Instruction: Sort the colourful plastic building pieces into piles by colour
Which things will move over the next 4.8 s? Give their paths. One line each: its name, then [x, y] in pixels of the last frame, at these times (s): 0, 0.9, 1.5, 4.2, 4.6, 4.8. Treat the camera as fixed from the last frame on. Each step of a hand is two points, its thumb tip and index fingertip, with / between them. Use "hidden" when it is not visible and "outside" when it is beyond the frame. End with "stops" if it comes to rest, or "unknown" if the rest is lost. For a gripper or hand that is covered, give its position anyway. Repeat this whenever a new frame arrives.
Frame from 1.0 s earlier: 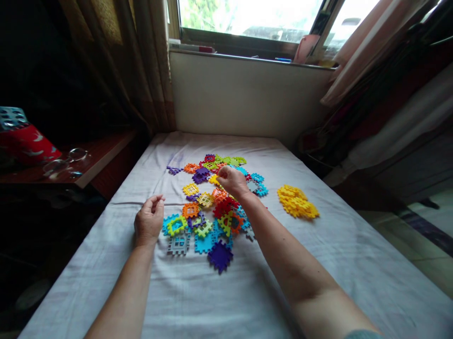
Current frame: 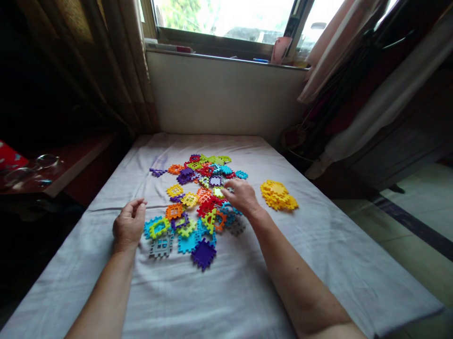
pile of yellow pieces: [279, 196] [279, 196] [279, 196] [258, 161] [264, 165] [264, 165]
yellow square piece: [190, 199] [270, 183] hidden hidden hidden hidden
right hand: [224, 190]/[224, 189] [277, 179]/[274, 179] [269, 181]/[265, 181] [253, 163]/[262, 155] [239, 201]/[242, 185] [226, 239]/[227, 206]

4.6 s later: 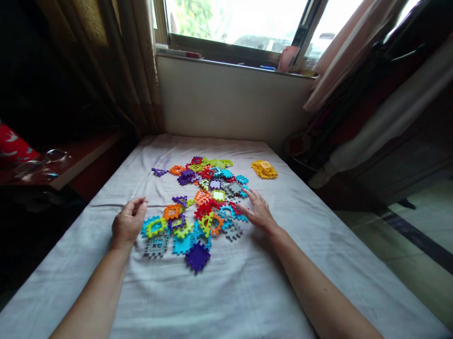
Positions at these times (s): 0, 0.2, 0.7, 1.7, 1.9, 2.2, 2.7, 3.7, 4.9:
solid purple square piece: [197, 257] [197, 257] [196, 223] [195, 226] [195, 226] [195, 226] [198, 228] [146, 213] [146, 214]
grey window piece: [156, 246] [156, 246] [158, 241] [162, 230] [163, 233] hidden hidden [152, 263] [152, 263]
grey square piece: [233, 231] hidden hidden [221, 226] [220, 225] [216, 223] hidden hidden [220, 221]
solid blue square piece: [182, 244] [182, 244] [182, 244] [182, 244] [182, 244] [177, 238] [179, 246] [172, 275] [172, 275]
left hand: [144, 204]/[144, 198] [159, 217]/[151, 202] [188, 228]/[179, 205] [165, 220]/[162, 208] [172, 224]/[169, 209] [182, 235]/[182, 222] [190, 240]/[193, 223] [135, 211]/[139, 208] [141, 215]/[141, 207]
right hand: [238, 206]/[241, 190] [222, 243]/[225, 210] [213, 216]/[220, 198] [217, 230]/[217, 220] [217, 226]/[216, 220] [219, 223]/[218, 219] [207, 233]/[208, 220] [204, 229]/[200, 219] [266, 215]/[270, 208]

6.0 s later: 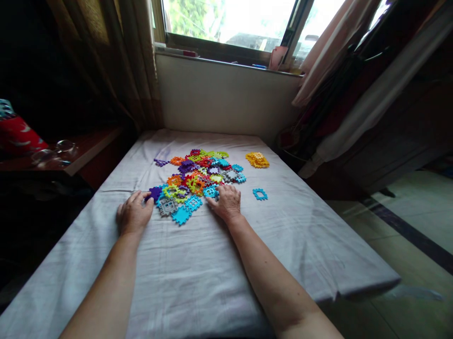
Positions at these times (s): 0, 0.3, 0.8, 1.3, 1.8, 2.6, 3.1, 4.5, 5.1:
lime green frame piece: hidden hidden hidden hidden [167, 193] [157, 193] stops
blue patterned square piece: [211, 192] [213, 191] [262, 191] [256, 193] [262, 195] hidden hidden hidden hidden
blue window piece: [193, 202] [193, 202] [193, 202] [193, 202] [193, 202] [250, 191] [258, 195] hidden hidden
blue open square piece: hidden hidden hidden hidden [164, 204] [158, 205] [158, 203] [182, 201] [192, 204]
left hand: [150, 198]/[150, 194] [150, 198]/[150, 194] [155, 200]/[153, 193] [166, 204]/[160, 196] [159, 200]/[156, 196] [151, 197]/[151, 198] [151, 197]/[151, 197] [176, 198]/[175, 195] [189, 203]/[188, 197]
right hand: [208, 196]/[215, 191] [210, 196]/[215, 190] [260, 195]/[266, 191] [250, 193]/[250, 188] [208, 203]/[205, 199] [244, 188]/[243, 189] [252, 191]/[250, 191] [236, 194]/[236, 190] [191, 214]/[193, 201]

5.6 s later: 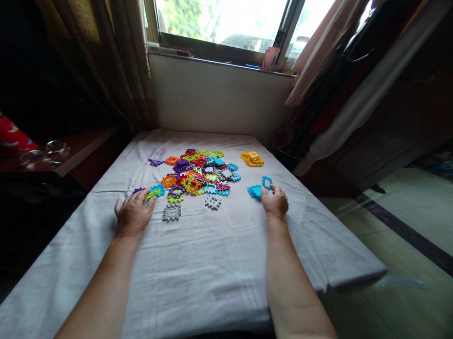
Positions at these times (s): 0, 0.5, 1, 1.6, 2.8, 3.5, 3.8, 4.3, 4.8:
lime green frame piece: [151, 195] [159, 205] stops
solid blue tile: [158, 190] [158, 190] [157, 191] [195, 191] [270, 188] [271, 189] hidden hidden hidden
left hand: [151, 197]/[150, 191] [153, 197]/[152, 203] [159, 193]/[154, 189] [190, 186]/[189, 186] [208, 195]/[205, 187] [199, 196]/[200, 191] [198, 197]/[200, 192] [199, 197]/[200, 193] [201, 196]/[202, 195]
right hand: [263, 189]/[267, 186] [270, 193]/[271, 192] [276, 194]/[275, 189] [233, 190]/[229, 188] [270, 186]/[274, 183] [270, 185]/[274, 180] [263, 188]/[261, 185] [263, 186]/[260, 183] [221, 196]/[222, 189]

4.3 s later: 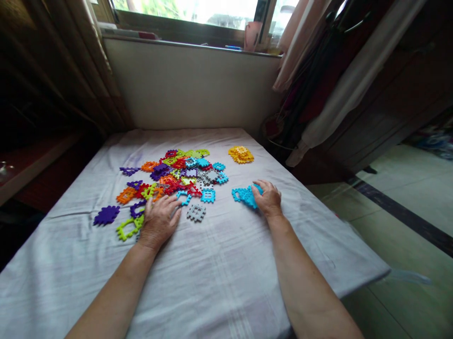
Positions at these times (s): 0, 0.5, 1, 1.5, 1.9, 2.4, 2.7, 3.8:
grey square piece: [196, 213] [196, 213] [196, 213] [196, 213] [196, 213] [184, 209] [179, 207] [181, 206]
blue lattice square piece: [208, 196] [207, 196] [248, 185] hidden hidden hidden hidden hidden
blue arch frame piece: [183, 198] [181, 207] [180, 209] [185, 207] [195, 208] [254, 191] hidden hidden
left hand: [180, 210]/[182, 204] [181, 209]/[183, 207] [185, 214]/[183, 200] [189, 216]/[184, 193] [195, 219]/[194, 195] [192, 221]/[197, 212] [173, 212]/[178, 207] [149, 200]/[152, 201]
right hand: [253, 187]/[250, 183] [207, 205]/[207, 196] [247, 191]/[250, 185] [229, 193]/[227, 191] [201, 202]/[197, 197] [263, 187]/[261, 185] [238, 180]/[237, 175] [221, 181]/[224, 177]

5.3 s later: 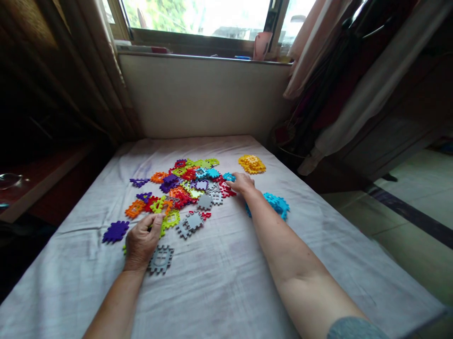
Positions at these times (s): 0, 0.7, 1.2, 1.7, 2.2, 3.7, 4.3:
blue toothed square piece: [229, 177] [273, 194] [268, 200] hidden hidden hidden hidden
blue flat square piece: [213, 173] [213, 173] [213, 173] [211, 173] [229, 176] [265, 208] hidden
blue hollow square piece: [202, 173] [202, 173] [202, 173] [202, 173] [217, 181] [218, 221] [264, 207]
right hand: [228, 181]/[231, 176] [273, 197]/[274, 187] [264, 199]/[263, 191] [210, 178]/[215, 173] [227, 180]/[229, 175] [256, 214]/[258, 204] [257, 211]/[261, 201]

